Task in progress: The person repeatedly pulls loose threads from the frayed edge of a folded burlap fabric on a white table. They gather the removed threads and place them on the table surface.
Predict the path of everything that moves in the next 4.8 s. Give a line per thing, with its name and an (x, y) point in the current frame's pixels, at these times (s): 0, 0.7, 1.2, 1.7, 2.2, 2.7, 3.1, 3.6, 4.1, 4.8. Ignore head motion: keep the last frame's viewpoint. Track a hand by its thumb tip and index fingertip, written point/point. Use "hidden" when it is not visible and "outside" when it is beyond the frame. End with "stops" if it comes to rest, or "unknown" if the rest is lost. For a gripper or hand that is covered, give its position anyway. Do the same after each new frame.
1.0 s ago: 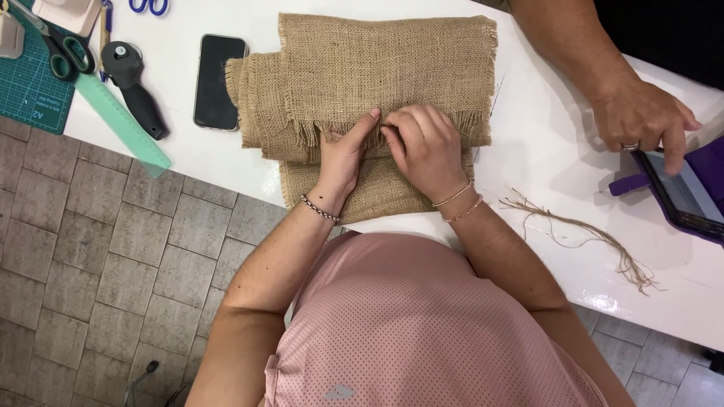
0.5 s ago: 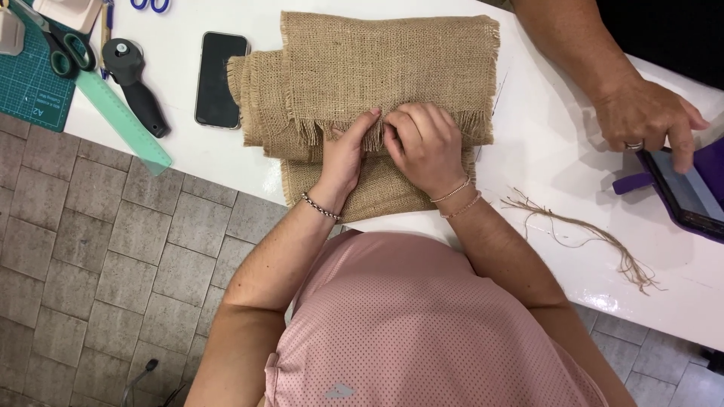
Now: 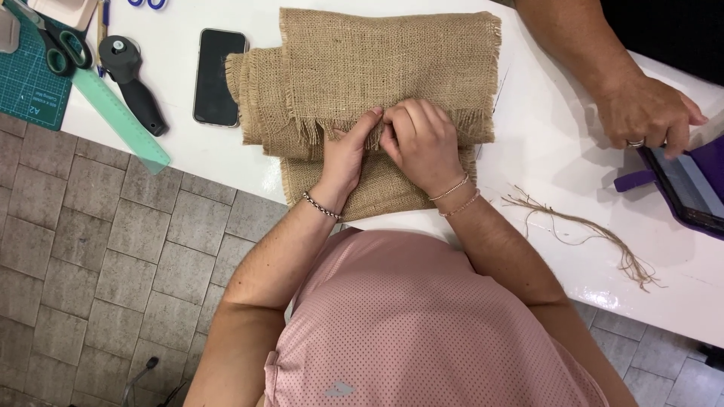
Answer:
folded burlap fabric: (376, 96) (373, 98) (375, 99) (372, 104) (375, 101) (382, 99) (377, 107) (371, 109) (381, 108) (384, 109)
single burlap thread: hidden hidden (382, 142) (389, 160) (426, 167) (432, 147) (399, 208) (397, 214) (402, 210) (411, 202)
left hand: (386, 113)/(373, 103) (381, 103)/(364, 99) (386, 95)/(362, 100) (373, 96)/(368, 99) (376, 83)/(365, 89) (434, 100)/(435, 121) (430, 121)/(439, 137) (428, 134)/(403, 117) (409, 134)/(382, 159) (401, 231)/(403, 226)
right hand: (388, 122)/(389, 120) (389, 129)/(394, 130) (389, 149)/(389, 146) (411, 182)/(411, 182) (453, 211)/(448, 215) (419, 211)/(415, 215) (478, 117)/(454, 125) (469, 118)/(476, 124) (515, 107)/(524, 113) (462, 201)/(486, 153)

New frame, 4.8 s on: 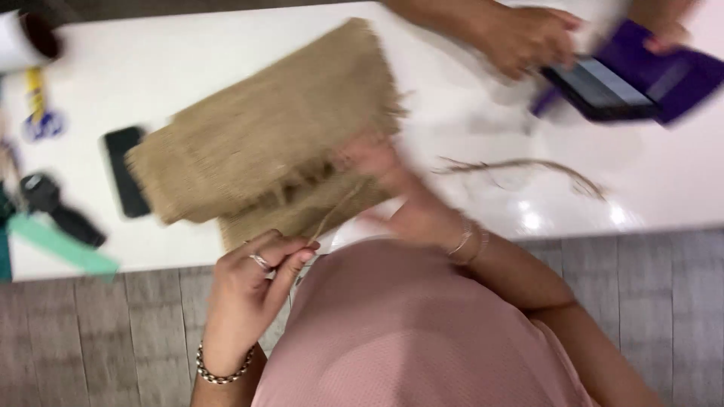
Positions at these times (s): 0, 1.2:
single burlap thread: (330, 217) (527, 162)
left hand: (309, 254)/(313, 248) (490, 188)/(492, 173)
right hand: (363, 201)/(364, 149) (568, 175)/(578, 163)

